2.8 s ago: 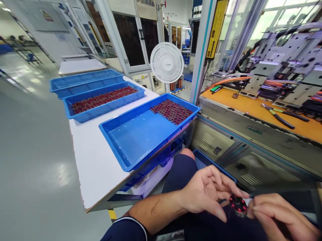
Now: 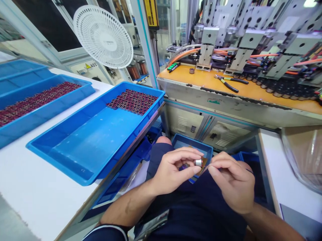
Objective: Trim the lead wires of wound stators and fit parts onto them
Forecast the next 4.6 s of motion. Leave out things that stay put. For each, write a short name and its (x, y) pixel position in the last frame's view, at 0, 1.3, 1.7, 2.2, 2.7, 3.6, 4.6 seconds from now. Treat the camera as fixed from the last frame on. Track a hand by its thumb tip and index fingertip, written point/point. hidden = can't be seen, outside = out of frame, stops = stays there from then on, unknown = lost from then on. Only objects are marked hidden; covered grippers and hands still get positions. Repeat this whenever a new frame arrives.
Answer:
stator with red windings: (198, 163) (175, 141) (174, 143) (190, 147) (189, 149) (189, 153) (189, 154)
green and black cutting pliers: (227, 81) (225, 79) (234, 101) (209, 174) (207, 174) (211, 173) (208, 176)
left hand: (201, 169)/(203, 161) (176, 148)/(179, 145) (175, 149)/(177, 146) (191, 154)/(194, 151) (190, 156)/(193, 152) (189, 163)/(189, 157) (189, 162)/(185, 155)
right hand: (212, 166)/(212, 171) (217, 82)/(229, 81) (228, 110)/(230, 101) (213, 195)/(207, 167) (210, 191)/(206, 164) (211, 186)/(205, 164) (213, 195)/(206, 167)

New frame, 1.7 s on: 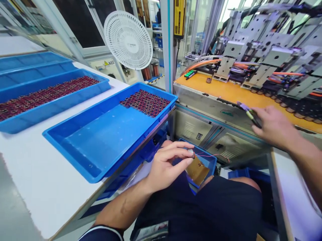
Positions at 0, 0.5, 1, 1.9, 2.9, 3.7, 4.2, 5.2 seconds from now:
stator with red windings: (191, 154) (208, 161) (207, 163) (206, 167) (207, 169) (207, 167) (205, 164) (136, 130)
green and black cutting pliers: (252, 116) (231, 194) (229, 193) (230, 191) (229, 195) (229, 194) (230, 185) (240, 91)
left hand: (192, 161)/(195, 158) (208, 169)/(213, 166) (206, 170)/(212, 167) (205, 177)/(208, 172) (204, 176)/(205, 170) (204, 175)/(204, 171) (199, 169)/(212, 165) (141, 130)/(139, 129)
right hand: (244, 125)/(247, 116) (227, 217)/(224, 184) (224, 212)/(222, 181) (225, 206)/(220, 180) (229, 218)/(223, 185) (225, 209)/(218, 182) (220, 202)/(213, 175) (234, 95)/(240, 89)

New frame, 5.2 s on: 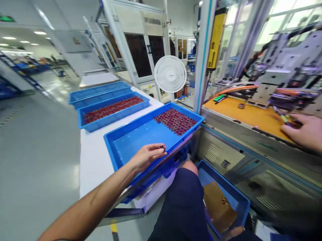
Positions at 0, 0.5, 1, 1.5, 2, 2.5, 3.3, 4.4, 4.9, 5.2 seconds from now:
stator with red windings: (163, 149) (155, 125) (156, 124) hidden hidden hidden hidden hidden hidden hidden
stator with copper windings: (241, 106) (241, 106) (241, 106) (241, 106) (245, 130) (244, 231) (243, 235) outside outside outside
green and black cutting pliers: (287, 120) (284, 120) (282, 120) (276, 119) (278, 118) (287, 127) stops
left hand: (167, 150)/(165, 147) (159, 123)/(157, 122) (161, 121)/(159, 119) (242, 112)/(238, 97) (252, 134)/(244, 115) outside/(254, 206) outside/(242, 217) outside/(260, 237) outside outside

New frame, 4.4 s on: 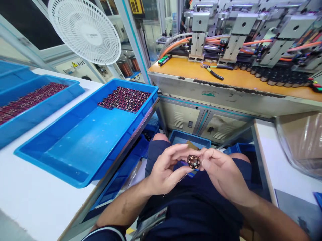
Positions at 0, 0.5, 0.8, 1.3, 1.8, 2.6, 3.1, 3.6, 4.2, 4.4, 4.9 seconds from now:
stator with copper windings: (194, 162) (195, 160) (197, 163) (198, 164) (204, 173) (199, 171) (199, 174) (198, 175) stops
left hand: (191, 171)/(189, 146) (195, 173)/(201, 152) (199, 174)/(201, 154) (200, 174)/(202, 159) (205, 186)/(208, 168) (200, 184)/(203, 166) (201, 187)/(205, 168) (201, 193)/(206, 167) (200, 197)/(202, 173) (200, 196)/(204, 175) (201, 195)/(206, 172)
right hand: (201, 162)/(203, 166) (204, 161)/(203, 159) (201, 162)/(206, 169) (204, 169)/(206, 175) (207, 167)/(209, 166) (205, 171)/(208, 174) (205, 175)/(209, 179) (207, 175)/(211, 183) (221, 177)/(214, 174) (218, 181)/(210, 176) (216, 179)/(210, 181)

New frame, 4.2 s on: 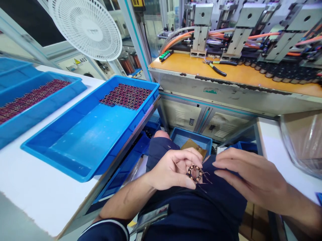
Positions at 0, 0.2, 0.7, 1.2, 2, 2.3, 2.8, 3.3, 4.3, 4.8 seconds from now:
stator with copper windings: (195, 173) (197, 176) (197, 174) (200, 169) (200, 173) (198, 171) (207, 169) (197, 164) (198, 165) (198, 156)
left hand: (198, 194)/(201, 170) (197, 193)/(203, 172) (199, 192)/(204, 170) (202, 190)/(206, 163) (185, 187)/(181, 166) (196, 171)/(200, 172) (179, 199)/(181, 168) (189, 183)/(191, 164) (181, 167)/(186, 154) (199, 173)/(191, 158)
right hand: (220, 174)/(213, 171) (216, 179)/(208, 174) (215, 177)/(208, 179) (212, 169)/(208, 173) (213, 172)/(209, 175) (208, 174)/(205, 179) (216, 163)/(220, 166) (210, 171)/(206, 172) (210, 163)/(207, 166) (212, 157)/(212, 163)

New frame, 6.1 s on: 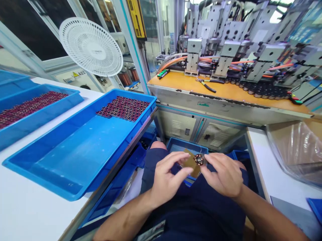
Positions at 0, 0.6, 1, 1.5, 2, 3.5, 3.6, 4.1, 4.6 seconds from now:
stator with copper windings: (199, 159) (196, 165) (190, 162) (191, 167) (174, 144) (179, 153) (179, 153) (179, 154) (180, 158)
green and black cutting pliers: (207, 84) (207, 84) (207, 84) (207, 84) (207, 82) (199, 179) (200, 179) (200, 176) (203, 179)
left hand: (193, 165)/(190, 152) (199, 174)/(200, 161) (192, 169)/(196, 162) (192, 174)/(197, 166) (175, 152)/(178, 148) (180, 162)/(184, 157) (180, 162)/(184, 157) (180, 162)/(183, 159) (181, 166)/(172, 157)
right hand: (203, 160)/(200, 157) (205, 171)/(201, 173) (220, 161)/(219, 165) (198, 168)/(201, 181) (204, 86)/(208, 78) (205, 198)/(196, 169) (204, 197)/(194, 170) (202, 189)/(191, 168) (210, 199)/(199, 170)

